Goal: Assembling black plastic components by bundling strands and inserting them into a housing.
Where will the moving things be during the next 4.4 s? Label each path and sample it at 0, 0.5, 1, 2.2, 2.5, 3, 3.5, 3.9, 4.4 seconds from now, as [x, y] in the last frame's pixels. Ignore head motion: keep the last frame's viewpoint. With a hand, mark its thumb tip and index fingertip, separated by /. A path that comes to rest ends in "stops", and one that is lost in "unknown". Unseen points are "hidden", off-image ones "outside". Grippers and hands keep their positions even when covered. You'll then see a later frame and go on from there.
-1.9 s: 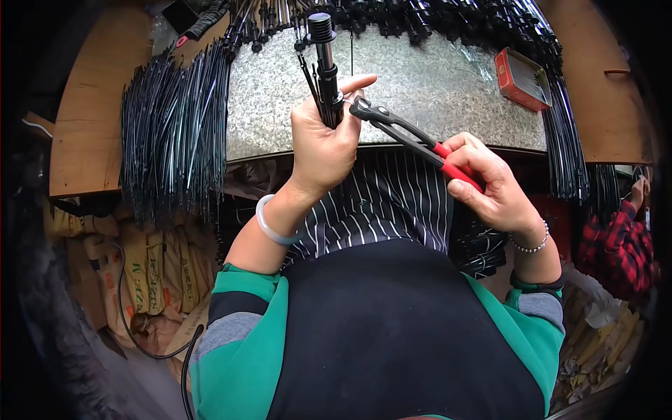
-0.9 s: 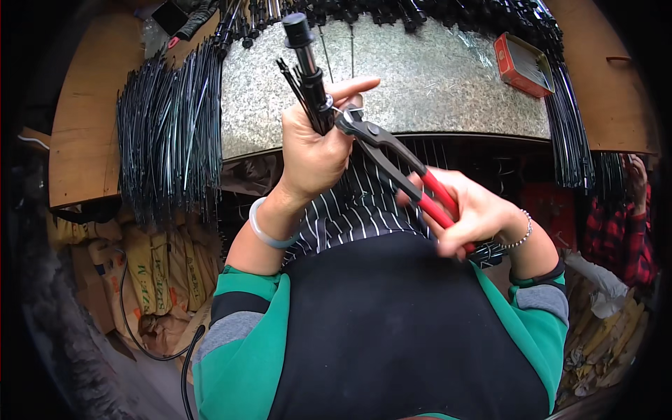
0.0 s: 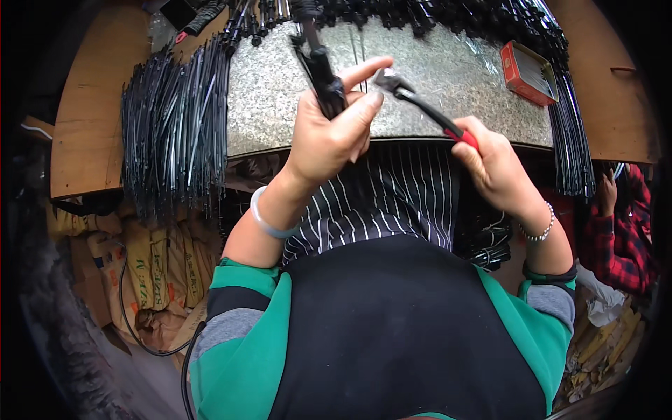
red-handled pliers: [426, 107] [475, 100] [475, 100] [475, 100] [480, 91] [499, 94] [510, 112] stops
assembled umbrella frame with shaft: [329, 92] [410, 196] [585, 127] [576, 143] [576, 143] [576, 143] hidden hidden hidden
bundle of black umbrella ribs: hidden hidden hidden [185, 105] [188, 100] [166, 62] outside [411, 18] [401, 70]
left hand: [374, 96]/[386, 63] [429, 214]/[480, 183] [422, 231]/[456, 201] [201, 90]/[185, 88] [196, 90]/[187, 89] [177, 56]/[158, 56] outside [383, 81]/[357, 49] [380, 176]/[385, 186]
right hand: [452, 145]/[455, 133] [422, 133]/[387, 144] [579, 117]/[597, 101] [502, 116]/[506, 96] [488, 110]/[498, 93] [503, 112]/[514, 96] [323, 44]/outside [340, 12]/[349, 22] [374, 21]/[379, 30]

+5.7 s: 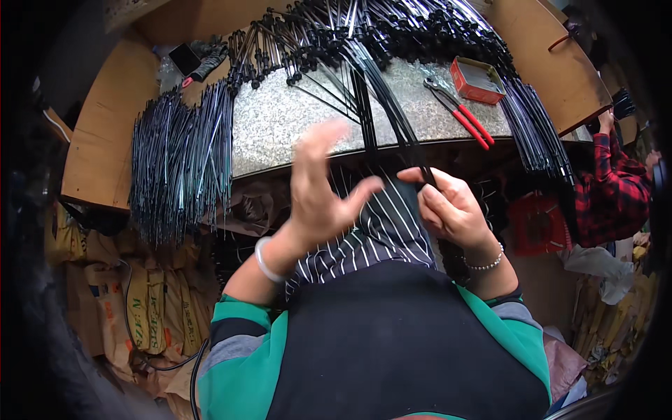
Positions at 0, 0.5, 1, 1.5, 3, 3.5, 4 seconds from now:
bundle of black umbrella ribs: [383, 105] [343, 85] [282, 72] [347, 80] [363, 84] stops
left hand: [376, 177]/[341, 125] [316, 28]/outside [219, 9]/outside [341, 47]/[319, 14] [369, 49]/outside [355, 55]/outside [338, 52]/[323, 24]
right hand: [423, 187]/[402, 174] [410, 195]/[388, 177] [384, 137]/[378, 118] [397, 147]/[372, 143] [412, 133]/[396, 148] [406, 143]/[403, 140] [405, 131]/[402, 134]

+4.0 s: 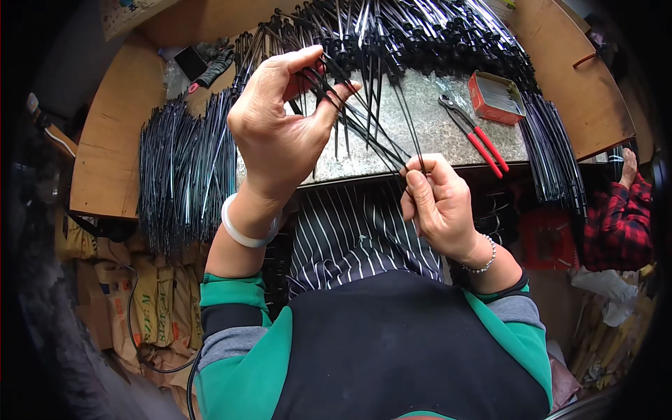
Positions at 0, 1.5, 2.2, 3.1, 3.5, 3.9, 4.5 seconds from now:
bundle of black umbrella ribs: [365, 121] [487, 94] [475, 86] [437, 101] [430, 105] [454, 96] [454, 93]
single black umbrella rib: hidden [376, 128] [377, 123] [270, 142] stops
left hand: [336, 83]/[317, 52] [423, 207]/[426, 200] [432, 187]/[428, 179] [408, 77]/[389, 31] [409, 83]/[394, 44] [397, 82]/[391, 31] [382, 38]/[400, 42]
right hand: [409, 173]/[406, 173] [506, 135]/[476, 109] [485, 158]/[470, 144] [452, 180]/[442, 164] [452, 176]/[434, 165] [474, 162]/[456, 156] [499, 179]/[466, 171]

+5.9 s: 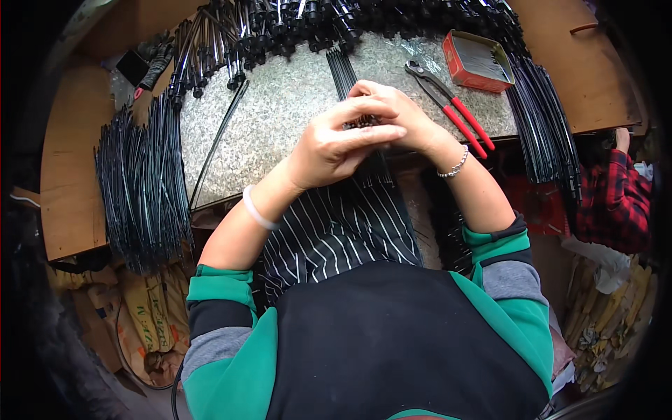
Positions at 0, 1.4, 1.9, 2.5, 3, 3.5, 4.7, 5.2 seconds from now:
bundle of black umbrella ribs: [357, 118] [365, 133] stops
thin metal wire: hidden [411, 134] [403, 138] [397, 135] [395, 135] [377, 136] stops
left hand: [377, 144]/[402, 134] [375, 141]/[408, 138] [377, 138]/[403, 141] [369, 141]/[404, 138] [363, 143]/[405, 138] [366, 139]/[400, 136] [373, 141]/[404, 141] [380, 144]/[401, 141]
right hand: [358, 119]/[343, 95] [432, 132]/[427, 125] [418, 147]/[415, 136] [416, 142]/[411, 132] [416, 141]/[412, 131] [418, 152]/[387, 135] [414, 139]/[397, 133] [405, 146]/[392, 138]

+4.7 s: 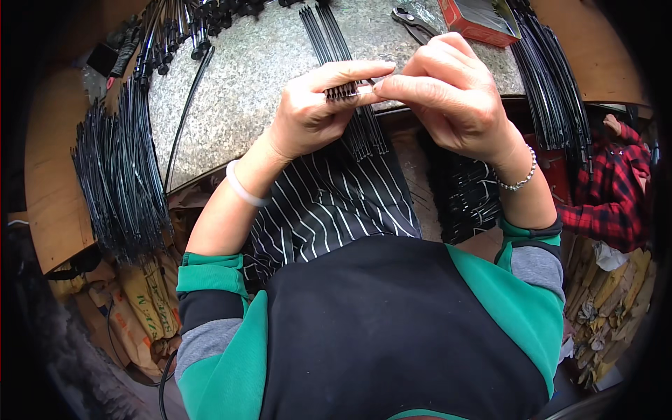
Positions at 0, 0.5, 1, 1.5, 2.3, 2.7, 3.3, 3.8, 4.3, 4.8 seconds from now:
thin metal wire: [368, 91] [362, 91] [361, 95] [351, 98] [347, 96] [334, 113] [356, 80] [351, 85] [352, 84] [359, 116]
left hand: [358, 97]/[394, 94] [366, 100]/[391, 95] [369, 104]/[385, 94] [367, 105]/[380, 93] [365, 106]/[375, 94] [371, 119]/[380, 92] [332, 94]/[351, 89] [336, 92]/[343, 92] [325, 93]/[338, 90] [350, 94]/[373, 81]
right hand: [406, 91]/[384, 83] [395, 100]/[377, 90] [384, 102]/[366, 92] [386, 97]/[366, 87] [385, 104]/[359, 89] [376, 109]/[343, 98] [394, 85]/[367, 67] [389, 90]/[362, 73] [390, 89]/[358, 71] [432, 115]/[433, 110]

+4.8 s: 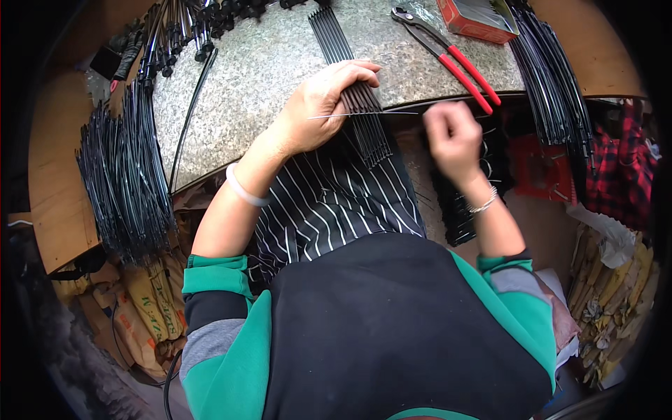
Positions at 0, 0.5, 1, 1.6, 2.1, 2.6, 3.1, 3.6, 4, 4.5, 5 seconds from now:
bundle of black umbrella ribs: [352, 91] [349, 89] [356, 99] [331, 185] [299, 188] [301, 190] [301, 194] [304, 198] [306, 195] [388, 93] [407, 102]
thin metal wire: [359, 113] [361, 119] [410, 142] [324, 283] [255, 290] [257, 293] [249, 293] [260, 300] [256, 295] [399, 31] [412, 56]
thin metal wire: hidden hidden hidden hidden [383, 94] [370, 98] [363, 102] [361, 103] [361, 100] [360, 129] [359, 169]
left hand: [350, 92]/[372, 79] [354, 97]/[367, 82] [360, 182]/[385, 82] [368, 232]/[361, 150] [314, 239]/[326, 179] [311, 245]/[324, 189] [309, 260]/[321, 193] [314, 253]/[329, 198] [316, 252]/[329, 199] [409, 173]/[406, 114] outside
right hand: [432, 112]/[433, 107] [426, 135]/[427, 134] [473, 103]/[469, 103] outside [403, 110]/[394, 97] [396, 113]/[384, 100] [391, 117]/[373, 101] [388, 117]/[371, 103] [383, 115]/[362, 92] [350, 190]/[339, 134] [375, 145]/[353, 123]

